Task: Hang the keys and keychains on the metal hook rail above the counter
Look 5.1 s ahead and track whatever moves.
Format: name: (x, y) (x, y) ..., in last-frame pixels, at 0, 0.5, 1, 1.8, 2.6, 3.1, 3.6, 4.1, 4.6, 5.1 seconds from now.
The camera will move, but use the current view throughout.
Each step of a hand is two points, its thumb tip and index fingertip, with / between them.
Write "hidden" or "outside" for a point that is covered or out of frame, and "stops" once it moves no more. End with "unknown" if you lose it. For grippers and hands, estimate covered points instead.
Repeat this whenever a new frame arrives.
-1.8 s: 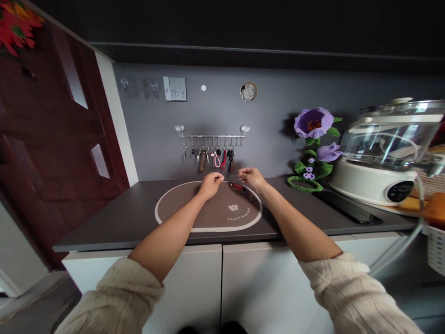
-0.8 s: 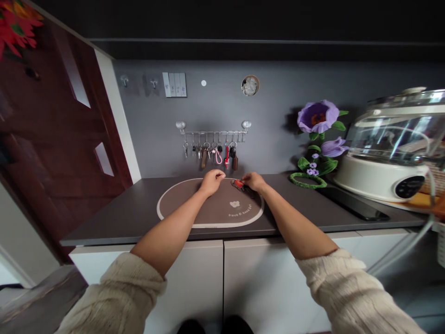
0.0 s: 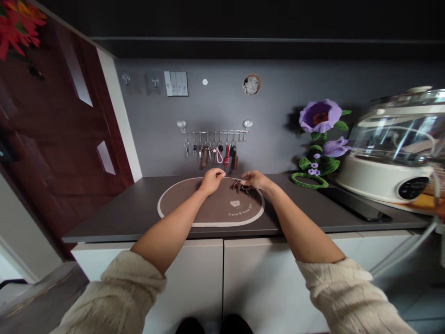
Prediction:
bunch of keys with black fob: (241, 186) (238, 182) (234, 179) (228, 179) (237, 162) (244, 151) (240, 154) stops
right hand: (240, 184)/(240, 178) (239, 175)/(239, 169) (237, 173)/(236, 167) (232, 172)/(231, 171) (240, 154)/(242, 157) (244, 140)/(244, 141) (243, 142)/(243, 141) (243, 146)/(244, 146) (245, 151)/(244, 151) (241, 176)/(241, 177)

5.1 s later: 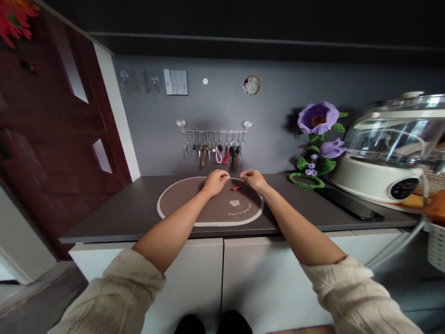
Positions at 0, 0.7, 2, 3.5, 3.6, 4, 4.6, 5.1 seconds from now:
small red-brown keychain: (235, 187) (235, 186) (232, 178) (251, 145) (250, 144) (247, 147) (243, 147) (243, 147)
left hand: (228, 177)/(230, 177) (230, 181)/(231, 183) (231, 170)/(231, 173) (227, 172)/(227, 173) (227, 172)/(227, 173) (226, 171)/(226, 173) (220, 169)/(219, 169) (197, 196)/(170, 155)
right hand: (241, 176)/(240, 177) (241, 184)/(241, 186) (235, 171)/(234, 171) (251, 143)/(250, 142) (249, 142)/(249, 141) (247, 144)/(246, 144) (247, 150)/(246, 151) (228, 186)/(249, 153)

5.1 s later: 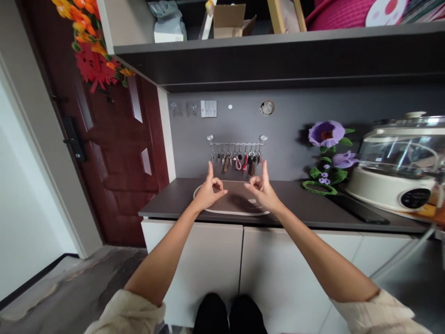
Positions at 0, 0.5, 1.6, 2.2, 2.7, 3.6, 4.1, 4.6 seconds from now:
bunch of keys with black fob: (254, 161) (254, 161) (258, 158) (258, 145) (263, 159) (259, 194) hidden hidden
keys with brown leather strap: (226, 164) (226, 164) (232, 166) (232, 154) (224, 167) (209, 194) stops
pink loop keychain: (238, 163) (238, 163) (238, 164) (236, 156) (231, 169) (226, 195) stops
red strap keychain: (245, 162) (245, 162) (249, 166) (251, 154) (261, 170) (255, 196) stops
dark car key with brown strap: (251, 164) (251, 164) (253, 158) (253, 150) (258, 158) (258, 194) stops
key with round black head: (240, 157) (240, 157) (240, 157) (240, 157) (240, 157) (240, 157) (240, 157) (245, 150)
small black-headed key: (218, 157) (218, 157) (222, 156) (222, 141) (218, 150) (218, 186) (215, 185) (213, 185)
silver keys on a ring: (222, 160) (222, 160) (228, 156) hidden hidden (219, 191) stops
silver key on a ring: (213, 156) (213, 156) (218, 155) (219, 140) (213, 147) (218, 180) hidden hidden
left hand: (227, 191)/(209, 163) (216, 174)/(203, 159) (235, 155)/(223, 153) (233, 142)/(225, 140) (228, 151)/(219, 147) (220, 180)/(217, 179) (216, 182)/(216, 183) (210, 183)/(211, 183)
right hand: (248, 185)/(264, 163) (255, 174)/(263, 159) (249, 155)/(256, 155) (250, 141)/(255, 142) (254, 159)/(259, 158) (255, 186)/(261, 193) (242, 164)/(247, 164) (246, 149)/(246, 150)

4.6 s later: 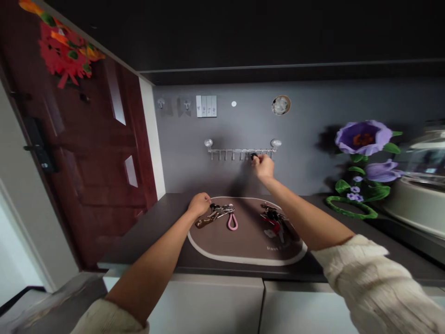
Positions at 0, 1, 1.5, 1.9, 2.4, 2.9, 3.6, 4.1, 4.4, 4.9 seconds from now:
small black-headed key: (213, 207) (213, 207) (213, 207) (213, 207) (213, 207) (213, 204) (214, 198) (215, 192) (219, 180) (214, 165)
left hand: (210, 202)/(211, 202) (198, 178)/(198, 198) (201, 179)/(200, 195) (209, 195)/(210, 195) (209, 200)/(211, 200) (209, 199)/(211, 199) (212, 194)/(214, 195) (214, 189)/(214, 190) (212, 177)/(213, 180) (205, 180)/(205, 187)
right hand: (255, 158)/(254, 158) (249, 173)/(247, 192) (240, 177)/(243, 193) (217, 194)/(219, 196) (217, 204)/(216, 205) (217, 202)/(216, 204) (215, 193)/(215, 193) (217, 189)/(218, 191) (221, 176)/(221, 178) (216, 160)/(215, 162)

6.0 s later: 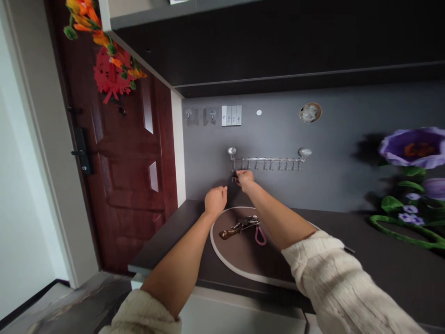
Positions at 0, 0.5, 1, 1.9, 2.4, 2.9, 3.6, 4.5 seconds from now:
silver keys on a ring: (244, 223) (244, 223) (244, 223) (243, 219) (242, 208) (243, 206) (243, 199) (240, 176)
left hand: (226, 187)/(224, 194) (235, 199)/(236, 200) (246, 219)/(244, 220) (242, 210)/(242, 212) (240, 199)/(240, 199) (242, 198)/(242, 198) (238, 194)/(239, 194) (235, 197)/(235, 199)
right hand: (236, 172)/(234, 173) (244, 185)/(243, 184) (249, 217)/(247, 217) (248, 217)/(246, 218) (246, 203)/(244, 203) (245, 200)/(246, 202) (246, 194)/(247, 195) (243, 169)/(244, 169)

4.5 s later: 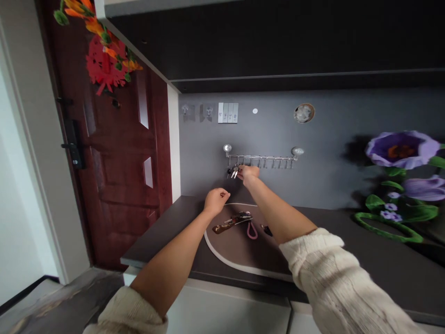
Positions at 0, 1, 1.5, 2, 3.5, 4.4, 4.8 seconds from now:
silver key on a ring: hidden hidden hidden (237, 213) (241, 203) (240, 198) (247, 189)
left hand: (229, 194)/(229, 196) (228, 195)/(229, 196) (231, 203)/(233, 199) (233, 211)/(235, 211) (241, 197)/(241, 197) (239, 194)/(238, 193) (236, 192)/(235, 191)
right hand: (238, 167)/(239, 166) (240, 177)/(241, 175) (242, 202)/(242, 201) (243, 212)/(240, 213) (242, 194)/(241, 193) (242, 193)/(241, 195) (246, 184)/(248, 187)

